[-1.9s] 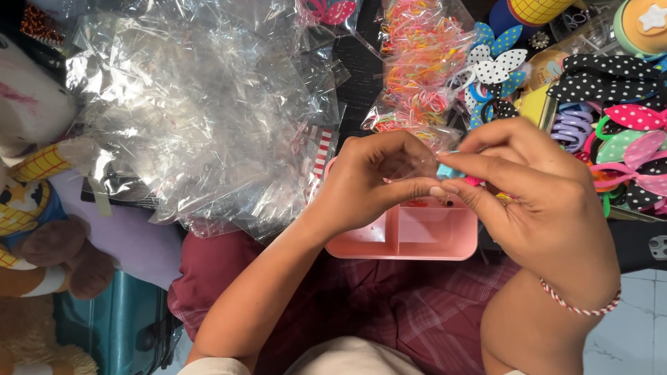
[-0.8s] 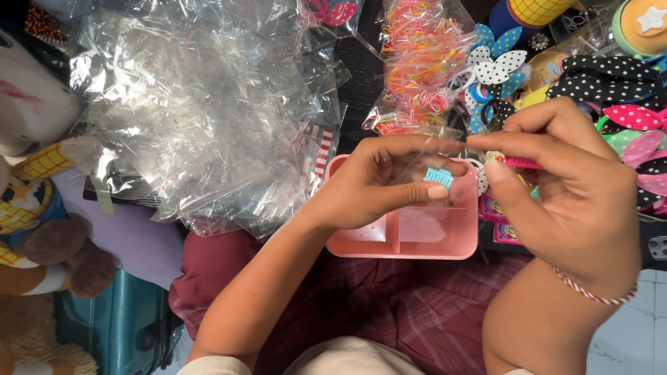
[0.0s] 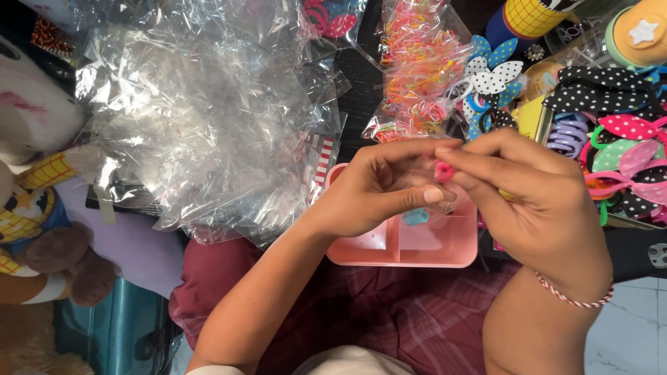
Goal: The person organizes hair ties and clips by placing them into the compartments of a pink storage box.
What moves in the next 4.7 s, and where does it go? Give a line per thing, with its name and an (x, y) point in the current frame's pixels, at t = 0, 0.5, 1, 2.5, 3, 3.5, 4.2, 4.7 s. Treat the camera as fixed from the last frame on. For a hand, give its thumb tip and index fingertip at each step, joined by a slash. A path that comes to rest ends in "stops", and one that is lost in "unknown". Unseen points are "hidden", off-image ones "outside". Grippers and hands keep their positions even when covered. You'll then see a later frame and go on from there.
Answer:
light blue claw clip: (416, 216) (398, 182) (428, 173) (426, 172) (428, 181) (444, 201) (436, 200) (427, 177)
pink claw clip: (444, 171) (404, 166) (418, 162) (408, 171) (409, 178) (421, 199) (416, 195) (408, 172)
small clear plastic bag: (422, 190) (407, 156) (423, 152) (421, 157) (428, 162) (436, 183) (429, 180) (428, 163)
left hand: (439, 198)/(457, 143) (396, 151)/(410, 89) (399, 146)/(412, 97) (394, 141)/(401, 136) (392, 143)/(408, 123) (393, 157)/(415, 152) (385, 156)/(406, 154) (394, 151)/(388, 102)
right hand: (463, 172)/(447, 152) (420, 160)/(425, 151) (441, 144)/(458, 133) (461, 132)/(465, 127) (472, 142)/(478, 131) (493, 168)/(487, 165) (493, 166)/(476, 159) (459, 152)/(492, 126)

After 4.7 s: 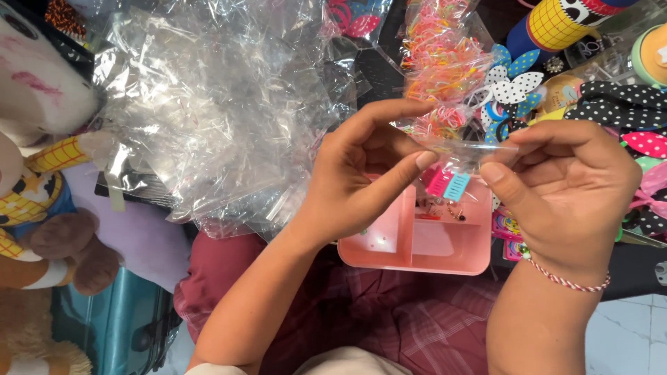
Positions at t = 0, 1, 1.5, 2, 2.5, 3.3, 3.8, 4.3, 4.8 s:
light blue claw clip: (456, 186) (409, 197) (448, 170) (432, 149) (419, 168) (422, 159) stops
pink claw clip: (437, 180) (392, 185) (446, 158) (444, 155) (432, 170) (436, 164) stops
small clear plastic bag: (459, 172) (406, 181) (452, 166) (438, 151) (427, 167) (431, 159) stops
left hand: (429, 159)/(426, 110) (390, 154)/(395, 81) (402, 147)/(405, 114) (382, 177)/(388, 181) (388, 184)/(406, 180) (240, 72)/(243, 68) (317, 143)/(317, 89) (281, 101)/(284, 99) (193, 49)/(204, 47)
right hand: (486, 163)/(522, 138) (461, 166)/(470, 131) (480, 144)/(480, 146) (459, 147)/(450, 143) (431, 157)/(422, 151) (447, 165)/(454, 127) (358, 127)/(379, 117) (340, 104)/(350, 104) (361, 110)/(359, 85)

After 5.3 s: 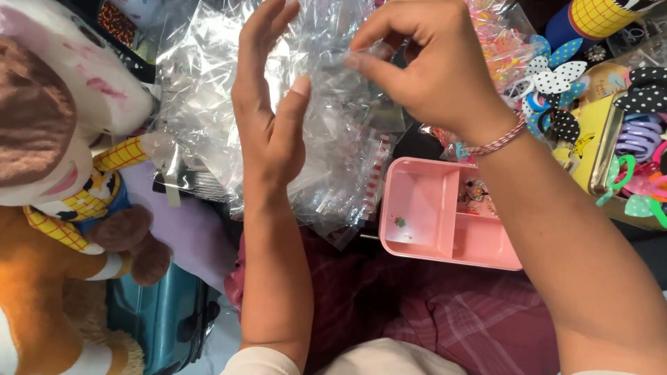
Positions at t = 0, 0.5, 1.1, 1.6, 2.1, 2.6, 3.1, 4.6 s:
small clear plastic bag: (349, 68) (405, 86) (477, 109) (494, 164) (501, 158) (466, 131) (461, 124) (459, 100)
left hand: (303, 77)/(283, 7) (327, 79)/(304, 36) (451, 98)/(451, 99) (502, 133)/(501, 100) (534, 162)/(528, 113) (484, 137)/(478, 110) (472, 122)/(466, 121) (456, 103)/(443, 122)
right hand: (342, 59)/(355, 60) outside/(390, 6) (495, 111)/(488, 105) (512, 153)/(522, 161) (494, 164)/(507, 132) outside outside unknown

